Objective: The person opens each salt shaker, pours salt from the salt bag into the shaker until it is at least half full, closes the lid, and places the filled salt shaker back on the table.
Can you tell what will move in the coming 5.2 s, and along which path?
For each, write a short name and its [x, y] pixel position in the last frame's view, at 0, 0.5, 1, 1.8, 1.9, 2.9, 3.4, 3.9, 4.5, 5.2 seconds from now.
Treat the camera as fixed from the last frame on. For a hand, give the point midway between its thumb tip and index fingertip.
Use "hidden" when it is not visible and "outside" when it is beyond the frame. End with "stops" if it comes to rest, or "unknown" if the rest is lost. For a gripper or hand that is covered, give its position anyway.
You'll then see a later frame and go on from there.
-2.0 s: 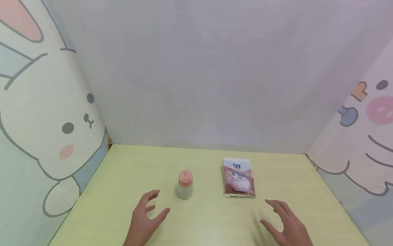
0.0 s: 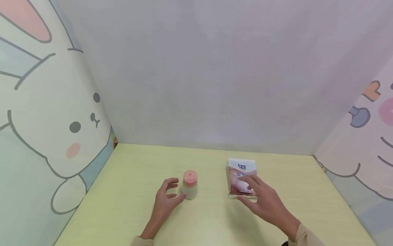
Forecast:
left hand: [181, 189] [185, 188] [187, 187] [189, 187] stops
right hand: [239, 192] [227, 182] [209, 179] [191, 179] [187, 180] [184, 182] stops

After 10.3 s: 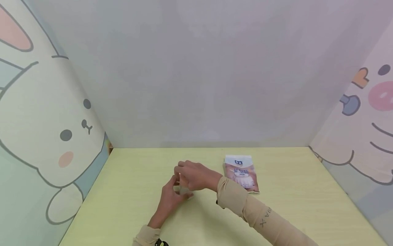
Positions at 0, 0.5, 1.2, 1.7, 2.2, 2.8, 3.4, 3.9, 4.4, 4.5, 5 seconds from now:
pink salt shaker lid: [184, 179] [184, 177] [184, 177] [184, 178] [184, 180] [186, 179] [197, 178] [209, 178] [224, 183] [227, 185] [240, 190]
right hand: [180, 180] [181, 180] [178, 180] [183, 179] [181, 182] [184, 182] [193, 178] [207, 179] [222, 185] [224, 186] [239, 192]

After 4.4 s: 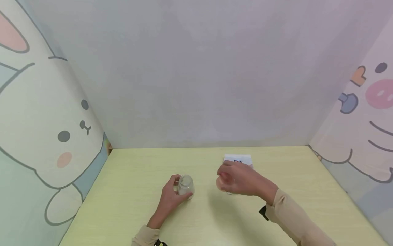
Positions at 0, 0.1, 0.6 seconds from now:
pink salt shaker lid: [222, 182] [225, 184] [239, 189]
right hand: [220, 184] [223, 186] [237, 191]

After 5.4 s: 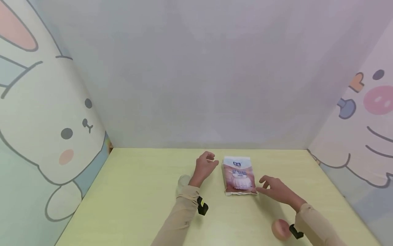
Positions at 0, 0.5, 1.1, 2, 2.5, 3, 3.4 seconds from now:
pink and white salt bag: [239, 176] [239, 176] [239, 175] [240, 175] [242, 177] [248, 181] [246, 176]
left hand: [217, 160] [220, 160] [225, 156] [233, 157] [239, 161] [252, 167] [249, 161]
right hand: [260, 189] [255, 188] [255, 190] [255, 193] [256, 195] [253, 193] [255, 191]

